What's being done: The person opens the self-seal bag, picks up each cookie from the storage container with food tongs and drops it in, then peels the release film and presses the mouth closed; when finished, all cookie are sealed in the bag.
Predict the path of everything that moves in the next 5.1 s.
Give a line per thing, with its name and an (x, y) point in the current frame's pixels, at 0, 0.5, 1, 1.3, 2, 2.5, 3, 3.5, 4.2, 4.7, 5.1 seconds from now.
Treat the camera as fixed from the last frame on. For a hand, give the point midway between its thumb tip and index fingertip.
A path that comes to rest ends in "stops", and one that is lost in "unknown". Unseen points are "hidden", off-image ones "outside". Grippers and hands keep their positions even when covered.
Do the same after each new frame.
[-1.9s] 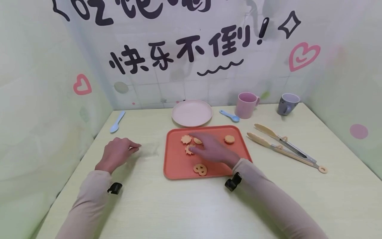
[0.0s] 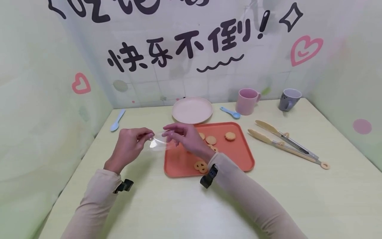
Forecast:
clear self-seal bag: (154, 141) (156, 140) (155, 135) (156, 134) (144, 143) (140, 143) (139, 143) stops
food tongs: (286, 144) (286, 144) (286, 144) (286, 144) (286, 144) (286, 144) (284, 142) (285, 139) (274, 127) (251, 126) (257, 129)
left hand: (153, 136) (152, 133) (142, 123) (145, 125) (135, 135) (130, 138) (128, 138) stops
right hand: (167, 131) (169, 135) (173, 144) (176, 142) (237, 130) (275, 131) (285, 140) (284, 138) (275, 126) (251, 123) (254, 128)

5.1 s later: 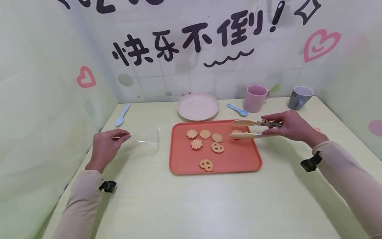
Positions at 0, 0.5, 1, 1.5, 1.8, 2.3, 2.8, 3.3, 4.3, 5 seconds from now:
clear self-seal bag: (141, 140) (141, 141) (144, 141) (145, 142) stops
food tongs: (270, 129) (274, 132) (268, 129) (250, 127) (233, 127) (207, 129) (190, 133) (173, 138) (204, 136) (232, 140)
thick round cookie: (236, 134) (236, 134) (234, 134) (218, 132) (202, 132) (177, 135) (161, 140) (146, 143) (144, 148) (143, 148)
left hand: (129, 136) (130, 136) (132, 137) (134, 136) (135, 137) (135, 136) (139, 137) (141, 136) (139, 140) (138, 140)
right hand: (264, 127) (266, 131) (260, 129) (243, 126) (225, 125) (200, 128) (181, 133) (164, 138) (194, 136) (224, 140)

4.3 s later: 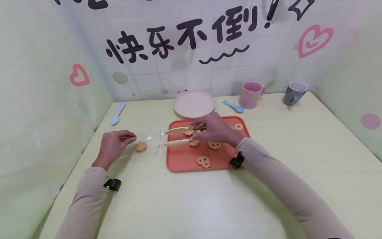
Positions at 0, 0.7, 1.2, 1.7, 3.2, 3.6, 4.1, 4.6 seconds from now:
clear self-seal bag: (145, 143) (143, 142) (143, 142) (142, 143) (143, 141) (143, 141) (144, 140) (137, 143)
food tongs: (200, 133) (227, 137) (224, 136) (201, 133) (160, 139) (172, 139) (175, 136) (200, 135)
flower-shaped cookie: (194, 143) (194, 143) (190, 141) (168, 138) (132, 144) (135, 143) (139, 142) (127, 145)
left hand: (135, 138) (135, 138) (134, 139) (134, 139) (138, 136) (138, 137) (138, 135) (123, 136)
right hand: (190, 134) (220, 137) (216, 137) (192, 133) (152, 137) (164, 137) (167, 138) (192, 139)

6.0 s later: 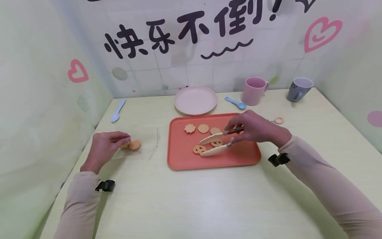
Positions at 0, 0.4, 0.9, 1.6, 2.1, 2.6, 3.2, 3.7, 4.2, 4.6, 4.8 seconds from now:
food tongs: (237, 135) (222, 132) (182, 133) (164, 134) (176, 134) (215, 123) (220, 126) (200, 129) (170, 135) (163, 135) (159, 135)
pretzel-shaped cookie: (199, 149) (185, 142) (149, 138) (134, 138) (136, 140) (135, 139) (135, 139) (135, 139) hidden hidden hidden
flower-shaped cookie: (190, 128) (190, 128) (190, 128) (190, 128) (190, 128) (190, 128) (188, 128) (167, 133) (138, 139) (133, 142) (127, 143)
right hand: (228, 140) (214, 135) (173, 134) (156, 135) (169, 134) (206, 123) (212, 125) (192, 129) (163, 135) (156, 137) (151, 137)

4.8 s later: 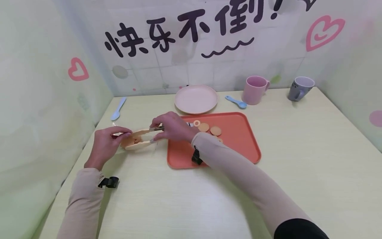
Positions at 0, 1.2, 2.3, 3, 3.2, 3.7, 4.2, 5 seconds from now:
food tongs: (159, 134) (199, 125) (261, 143) (226, 137) (208, 133) (176, 134) stops
pretzel-shaped cookie: (216, 141) (216, 141) (216, 141) (188, 140) (173, 136) (147, 136) stops
right hand: (151, 136) (190, 126) (253, 144) (218, 137) (200, 134) (169, 133) stops

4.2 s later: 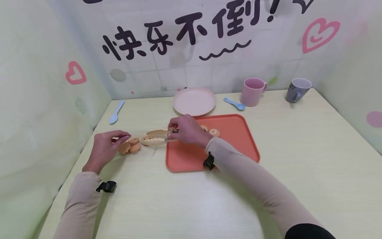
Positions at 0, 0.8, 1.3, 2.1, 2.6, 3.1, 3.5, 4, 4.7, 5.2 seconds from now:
food tongs: (175, 136) (172, 134) (167, 136) (169, 137) (207, 130) (234, 126) (235, 128) (222, 130) (178, 138) (176, 135)
pretzel-shaped cookie: (145, 139) (142, 138) (136, 139) (132, 139) stops
flat round cookie: (204, 128) (204, 128) (204, 128) (204, 128) (204, 128) (204, 128) (202, 130) (188, 132) (148, 142) (145, 138)
right hand: (168, 134) (167, 132) (162, 133) (165, 134) (199, 130) (227, 126) (228, 128) (214, 129) (171, 139) (169, 135)

